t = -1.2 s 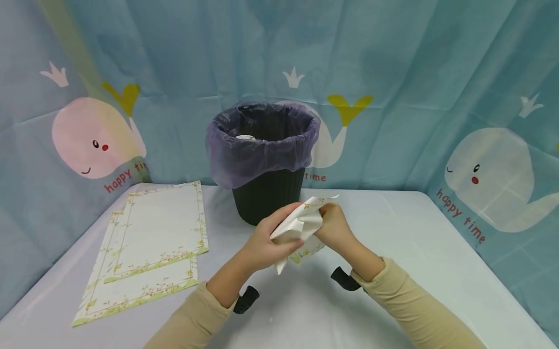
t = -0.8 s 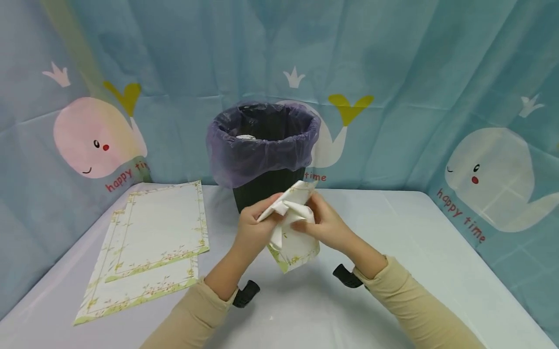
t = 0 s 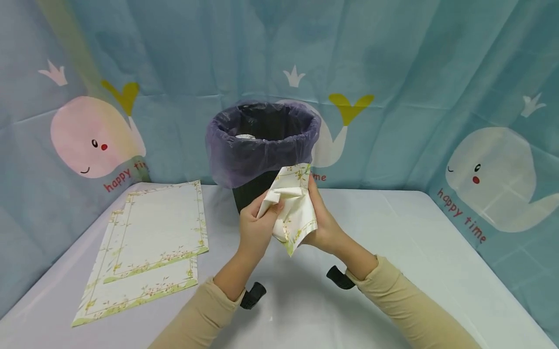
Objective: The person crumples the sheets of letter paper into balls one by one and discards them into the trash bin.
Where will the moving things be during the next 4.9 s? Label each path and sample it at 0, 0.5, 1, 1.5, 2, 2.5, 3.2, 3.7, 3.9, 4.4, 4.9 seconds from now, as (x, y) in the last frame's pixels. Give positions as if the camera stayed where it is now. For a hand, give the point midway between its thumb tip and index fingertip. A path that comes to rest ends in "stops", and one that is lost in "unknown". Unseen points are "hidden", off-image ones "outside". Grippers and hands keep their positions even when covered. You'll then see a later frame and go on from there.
floral-bordered letter paper: (291, 206) (296, 202) (297, 209) (305, 211) (295, 205) (289, 203) (292, 208) (283, 199) (283, 200) (286, 209) (292, 213)
left hand: (275, 195) (285, 206) (290, 217) (288, 213) (276, 193) (268, 202) (273, 201) (273, 204) (277, 210) (270, 207) (279, 211)
right hand: (296, 201) (289, 199) (286, 195) (295, 191) (290, 199) (285, 196) (287, 193) (272, 200) (268, 204) (271, 215) (277, 215)

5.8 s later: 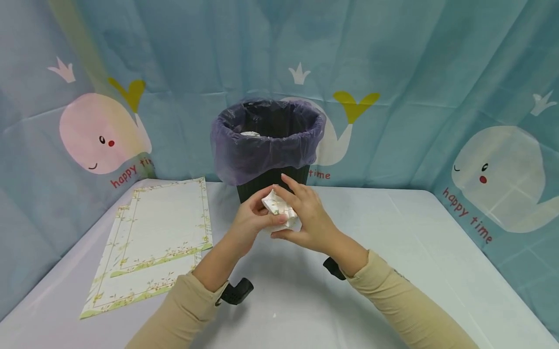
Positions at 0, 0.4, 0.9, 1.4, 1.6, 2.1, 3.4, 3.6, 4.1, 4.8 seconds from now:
right hand: (265, 212) (279, 204) (279, 205) (281, 210) (282, 210) (280, 198) (276, 210) (277, 212) (281, 212) (278, 223)

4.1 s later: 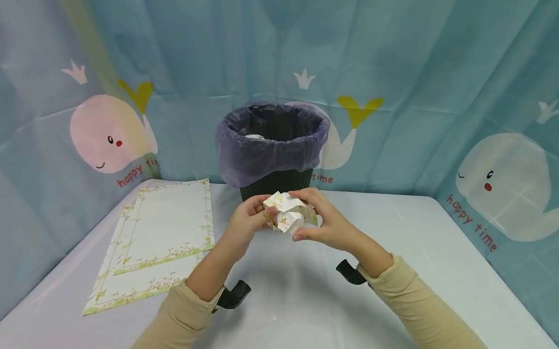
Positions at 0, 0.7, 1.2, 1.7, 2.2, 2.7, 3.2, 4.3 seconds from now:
left hand: (270, 205) (272, 210) (277, 212) (270, 209) (279, 214) (283, 205) (285, 208) (286, 210)
right hand: (284, 214) (281, 225) (281, 224) (297, 211) (288, 226) (292, 224) (293, 213) (288, 206)

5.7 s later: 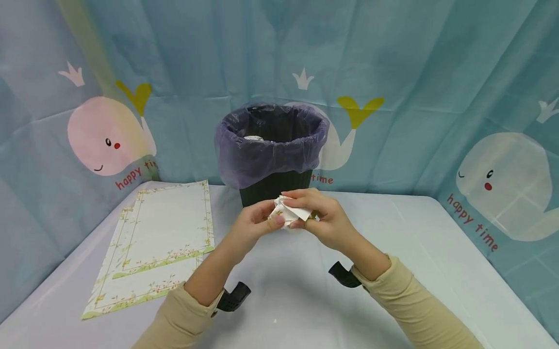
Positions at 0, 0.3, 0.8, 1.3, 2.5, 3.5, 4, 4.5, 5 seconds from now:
right hand: (281, 214) (285, 210) (290, 216) (285, 210) (288, 207) (286, 210) (278, 222) (278, 218) (279, 228)

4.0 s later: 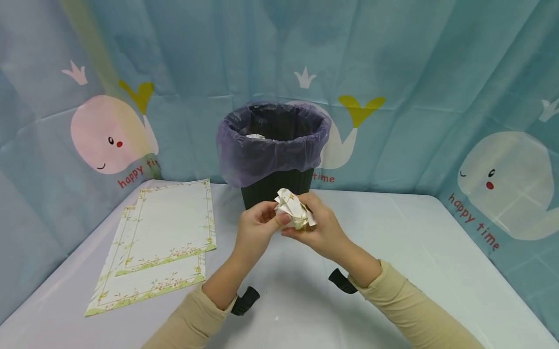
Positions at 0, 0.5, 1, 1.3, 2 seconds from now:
floral-bordered letter paper: (293, 209) (292, 211) (294, 220) (302, 214) (316, 203)
left hand: (283, 215) (280, 215) (285, 219) (273, 191) (227, 117)
right hand: (280, 220) (280, 216) (281, 227) (289, 218) (308, 197)

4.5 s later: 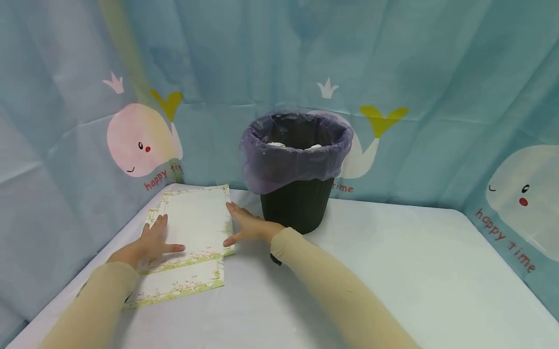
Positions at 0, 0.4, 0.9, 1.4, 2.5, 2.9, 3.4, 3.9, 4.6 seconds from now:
floral-bordered letter paper: (194, 225) (190, 221) (202, 223) (206, 216) (270, 229) (294, 222) (331, 235) (332, 238) (315, 220)
left hand: (168, 235) (168, 243) (177, 244) (199, 230) (194, 236) (220, 229) (266, 238) (274, 238) (285, 229)
right hand: (218, 224) (218, 241) (225, 248) (232, 237) (272, 213) (290, 207) unknown

